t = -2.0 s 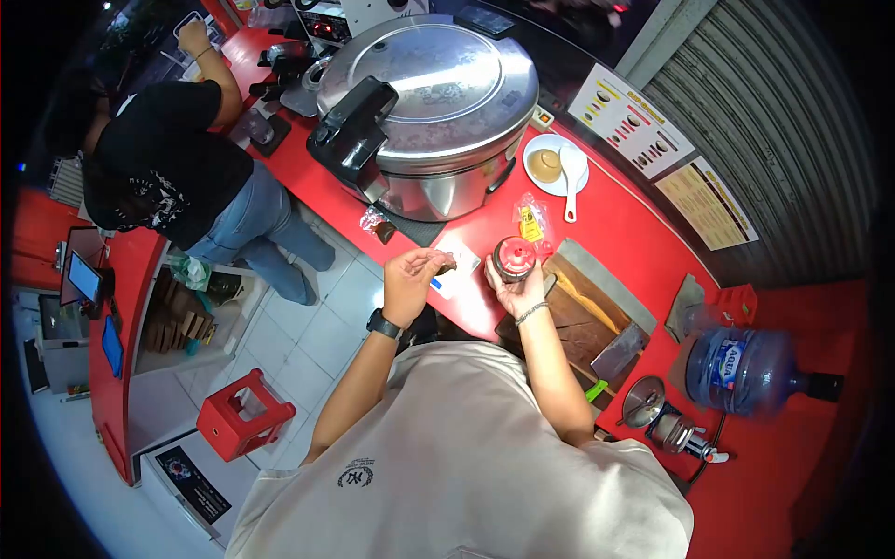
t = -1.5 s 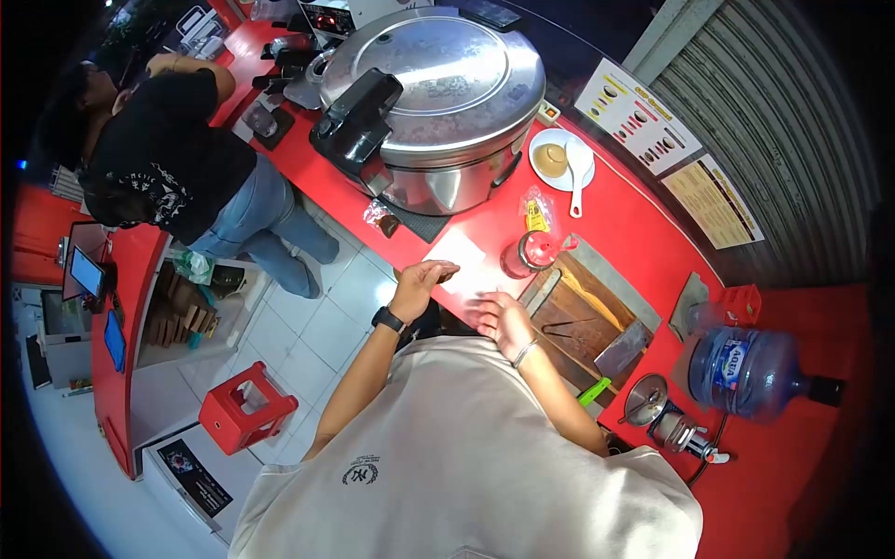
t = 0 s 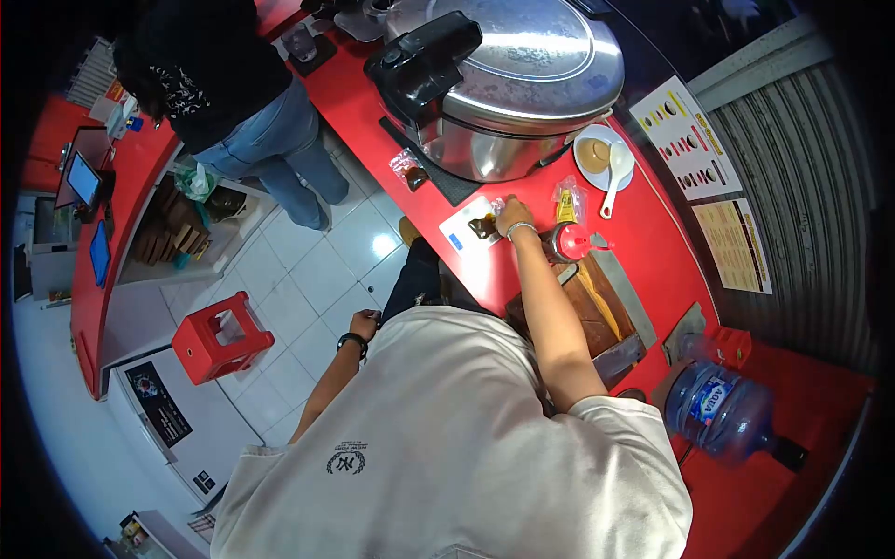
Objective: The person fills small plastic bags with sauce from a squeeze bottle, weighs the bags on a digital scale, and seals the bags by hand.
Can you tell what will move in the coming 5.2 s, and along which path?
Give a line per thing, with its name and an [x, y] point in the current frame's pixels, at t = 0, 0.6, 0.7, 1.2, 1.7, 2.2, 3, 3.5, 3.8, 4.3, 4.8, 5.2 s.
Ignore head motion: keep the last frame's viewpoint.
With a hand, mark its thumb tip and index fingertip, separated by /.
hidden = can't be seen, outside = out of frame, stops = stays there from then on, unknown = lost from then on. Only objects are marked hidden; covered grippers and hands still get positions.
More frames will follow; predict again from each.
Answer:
small clear plastic sauce bag: [484, 224] [474, 236] [463, 232] [448, 263] [451, 261] [460, 261] [408, 162] stops
small clear plastic sauce bag: hidden hidden hidden hidden hidden hidden hidden hidden hidden [647, 207] [488, 238] [472, 256]
left hand: [380, 312]/[379, 314] [399, 279]/[389, 268] [423, 273]/[411, 252] [441, 278]/[437, 278] [448, 271]/[446, 273] [459, 273]/[456, 274] [399, 169]/[379, 155] [375, 291]/[377, 291] [360, 322]/[361, 324] [464, 234]/[462, 215] [463, 237]/[462, 236] [479, 264]/[467, 264]
right hand: [502, 215]/[509, 202] [479, 227]/[478, 224] [470, 248]/[468, 245] [461, 282]/[463, 279] [463, 278]/[466, 276] [481, 274]/[477, 274] [597, 273]/[592, 273] [594, 197]/[594, 186] [601, 193]/[601, 186] [664, 196]/[657, 192] [500, 242]/[537, 218] [478, 257]/[474, 250]

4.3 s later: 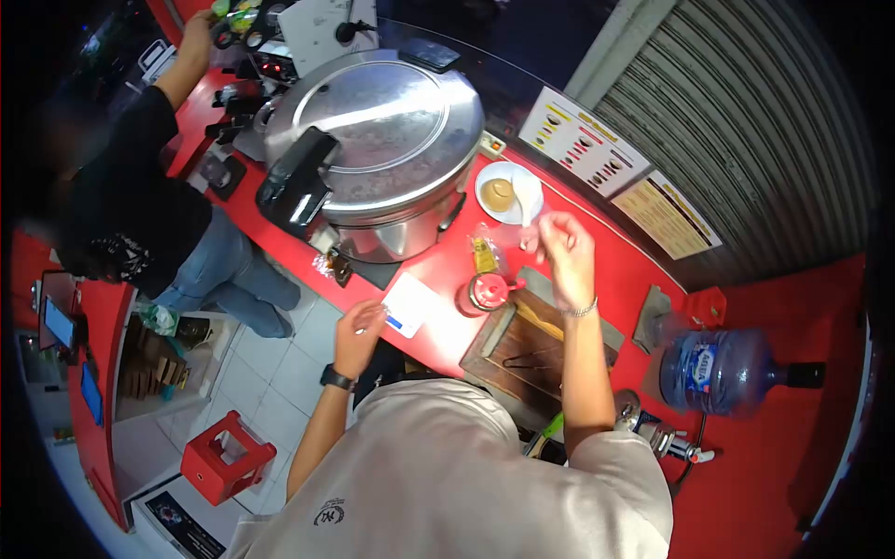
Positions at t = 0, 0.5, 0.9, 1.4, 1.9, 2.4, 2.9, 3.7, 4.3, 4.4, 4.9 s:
small clear plastic sauce bag: [530, 240] [399, 320] [393, 338] [399, 342] [399, 348] [440, 349] [411, 393] [378, 419] [415, 381] [415, 362] [435, 344]
left hand: [384, 320]/[379, 303] [378, 326]/[378, 325] [400, 344]/[392, 346] [393, 345]/[393, 344] [398, 348]/[391, 356] [434, 360]/[422, 357] [404, 417]/[427, 398] [379, 422]/[406, 410] [410, 382]/[444, 340] [423, 379]/[429, 334] [447, 358]/[442, 327]
right hand: [542, 222]/[536, 221] [408, 321]/[435, 288] [398, 338]/[395, 332] [402, 352]/[395, 340] [401, 352]/[403, 348] [443, 358]/[453, 353] [403, 395]/[425, 396] [349, 434]/[363, 424] [389, 416]/[396, 391] [401, 404]/[408, 375] [441, 358]/[435, 356]

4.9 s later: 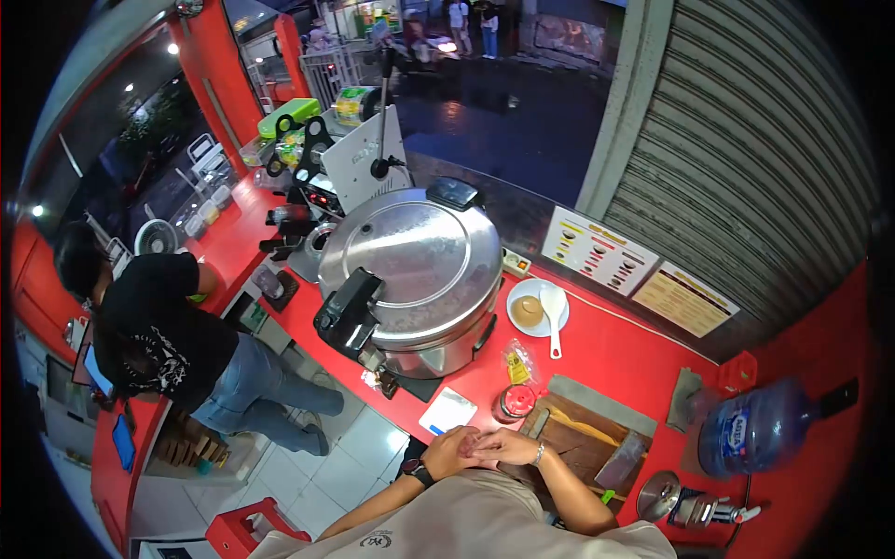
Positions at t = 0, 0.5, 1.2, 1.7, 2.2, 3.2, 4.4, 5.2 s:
sauce squeeze bottle with red cap: [515, 404] [515, 404] [516, 392] [560, 365] [550, 362] [535, 337] [536, 359] [520, 405]
small clear plastic sauce bag: [470, 446] [465, 439] [459, 423] [483, 445] [495, 446] [493, 394] [463, 405] [437, 426]
left hand: [481, 457]/[476, 432] [466, 445]/[466, 419] [471, 439]/[450, 398] [494, 461]/[473, 398] [495, 434]/[484, 380] [494, 399]/[482, 334] [457, 402]/[440, 367] [436, 419]/[431, 395]
right hand: [475, 458]/[471, 457] [466, 445]/[461, 440] [537, 385]/[511, 383] [561, 388]/[555, 357] [541, 401]/[547, 342] [525, 360]/[531, 300] [562, 327]/[537, 328] [486, 445]/[475, 450]

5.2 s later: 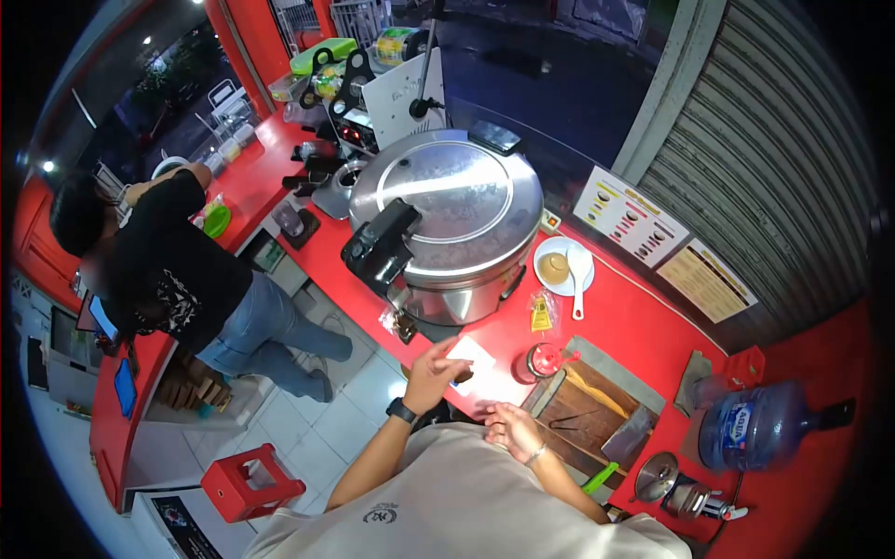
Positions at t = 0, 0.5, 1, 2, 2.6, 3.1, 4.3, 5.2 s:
left hand: [462, 365]/[457, 340] [472, 382]/[471, 358] [454, 371]/[460, 370] [397, 449]/[398, 451] [396, 436]/[398, 439] [396, 437]/[397, 439] [447, 397]/[447, 388] [446, 392]/[446, 386]
right hand: [506, 399]/[494, 403] [481, 374]/[484, 370] [484, 355]/[486, 359] [478, 347]/[487, 337] [477, 347]/[484, 342] [480, 348]/[483, 342] [466, 392]/[465, 388] [466, 387]/[468, 375]

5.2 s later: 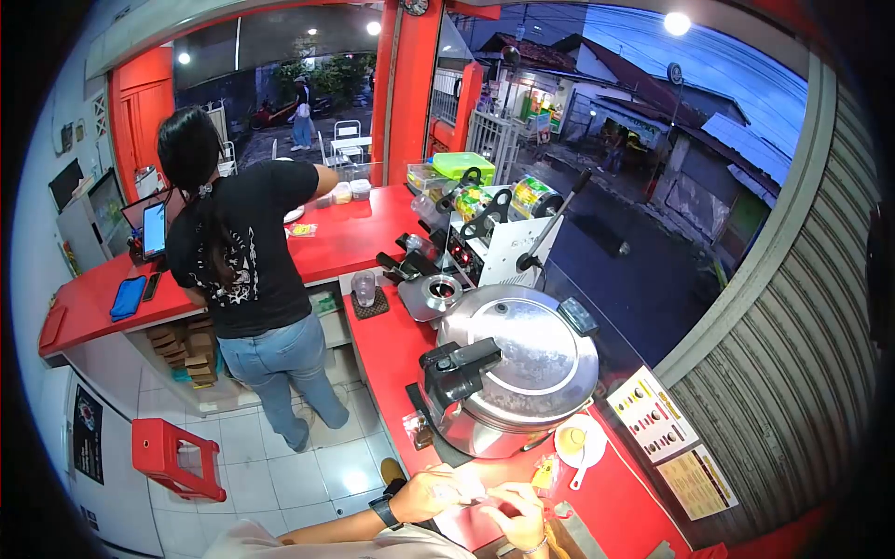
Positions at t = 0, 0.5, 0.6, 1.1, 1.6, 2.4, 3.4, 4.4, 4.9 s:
small clear plastic sauce bag: [471, 489] [470, 492] [472, 492] [471, 492] [465, 505] [423, 451] hidden hidden hidden
left hand: [466, 502]/[468, 498] [468, 503]/[472, 496] [467, 502]/[472, 495] [470, 503]/[472, 500] [462, 507]/[459, 506] [424, 456]/[425, 458] [322, 538]/[315, 539] [464, 487]/[472, 485] [467, 488]/[465, 480]
right hand: [484, 504]/[491, 496] [484, 505]/[485, 501] [484, 506]/[487, 501] [484, 507]/[485, 501] [482, 512]/[482, 507] [489, 521]/[499, 488] [566, 466]/[571, 465] [510, 487]/[511, 489] [466, 501]/[480, 489]

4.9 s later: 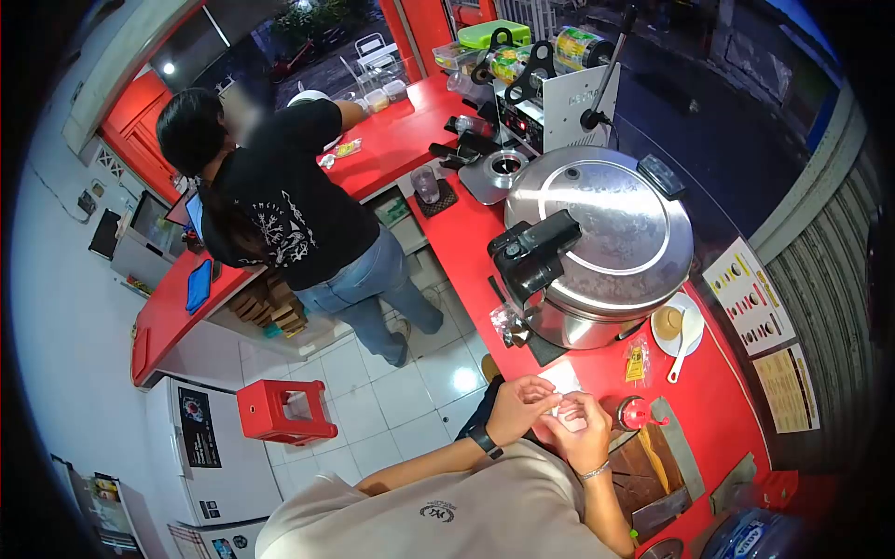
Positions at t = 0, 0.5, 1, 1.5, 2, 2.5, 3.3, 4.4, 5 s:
left hand: [554, 398]/[552, 387] [560, 409]/[560, 396] [557, 407]/[557, 406] [560, 414]/[556, 417] [556, 413]/[552, 415] [554, 417]/[548, 422] [558, 439]/[545, 430] [565, 434]/[571, 410] [565, 432]/[559, 411]
right hand: [551, 416]/[567, 400] [566, 414]/[571, 406] [560, 417]/[566, 403] [565, 419]/[565, 408] [564, 419]/[567, 419] [559, 422]/[561, 417] [568, 423]/[569, 416] [603, 442]/[591, 436] [658, 420]/[643, 402]

